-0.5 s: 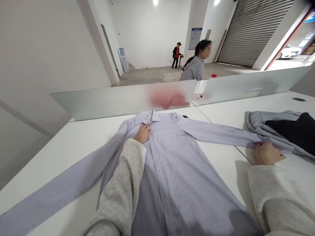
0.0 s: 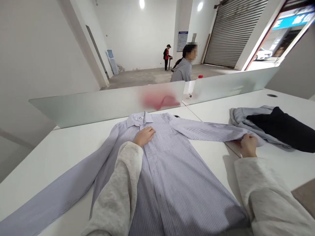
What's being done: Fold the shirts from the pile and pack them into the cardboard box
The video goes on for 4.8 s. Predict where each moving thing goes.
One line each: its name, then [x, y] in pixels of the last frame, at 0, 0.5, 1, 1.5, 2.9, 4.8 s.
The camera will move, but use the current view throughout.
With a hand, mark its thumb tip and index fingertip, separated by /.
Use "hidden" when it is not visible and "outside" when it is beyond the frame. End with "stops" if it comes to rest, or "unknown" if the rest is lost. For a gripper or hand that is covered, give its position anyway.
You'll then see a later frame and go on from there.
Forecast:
left hand: [153, 134]/[155, 134] [146, 126]/[150, 138] [140, 144]/[137, 146] unknown

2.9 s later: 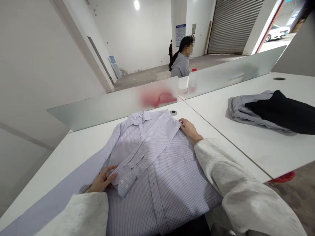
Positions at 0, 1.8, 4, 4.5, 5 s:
left hand: [115, 172]/[117, 167] [20, 167]/outside unknown
right hand: [182, 124]/[179, 122] [181, 126]/[180, 121] [184, 158]/[185, 146] [186, 157]/[183, 157] unknown

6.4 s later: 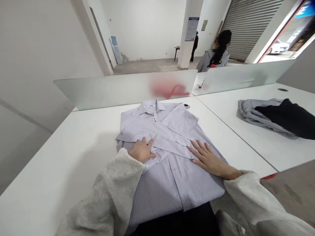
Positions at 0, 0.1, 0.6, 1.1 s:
left hand: [156, 154]/[152, 139] [155, 153]/[151, 138] [151, 154]/[150, 141] [144, 183]/[142, 161]
right hand: [193, 161]/[187, 147] [191, 159]/[186, 146] [193, 156]/[188, 147] [196, 155]/[191, 145]

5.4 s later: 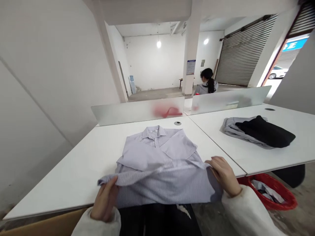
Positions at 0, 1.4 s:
lavender striped button-up shirt: [158, 167] [152, 149]
right hand: [209, 165]/[204, 165] [158, 159]/[155, 151]

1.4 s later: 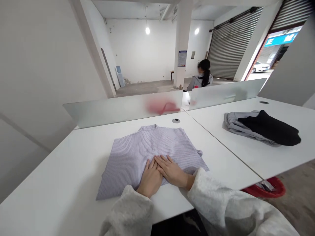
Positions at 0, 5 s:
lavender striped button-up shirt: [150, 157] [141, 164]
right hand: [158, 170]/[153, 159] [159, 146]/[161, 135]

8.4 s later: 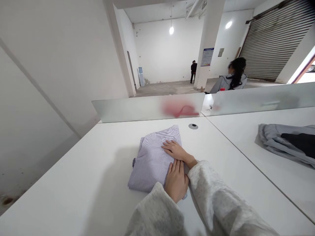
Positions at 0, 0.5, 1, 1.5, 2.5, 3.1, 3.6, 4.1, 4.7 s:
lavender striped button-up shirt: [157, 160] [157, 160] [157, 160] [160, 168] [161, 166] [142, 205] hidden hidden hidden
left hand: [185, 175]/[183, 161] [175, 166]/[174, 158] [139, 170]/[133, 161] [143, 189]/[141, 183] [155, 145]/[152, 143] [96, 201]/[98, 183] unknown
right hand: [165, 151]/[161, 148] [166, 149]/[161, 147] [169, 147]/[164, 147] [178, 141]/[175, 136] [177, 140]/[174, 132] [146, 152]/[143, 139] unknown

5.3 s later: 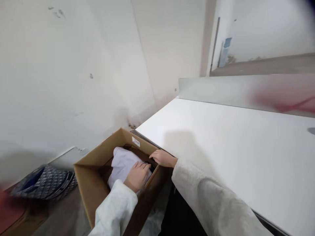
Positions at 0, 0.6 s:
left hand: [149, 173]/[153, 167] [288, 195]/[295, 201]
right hand: [154, 159]/[149, 159] outside

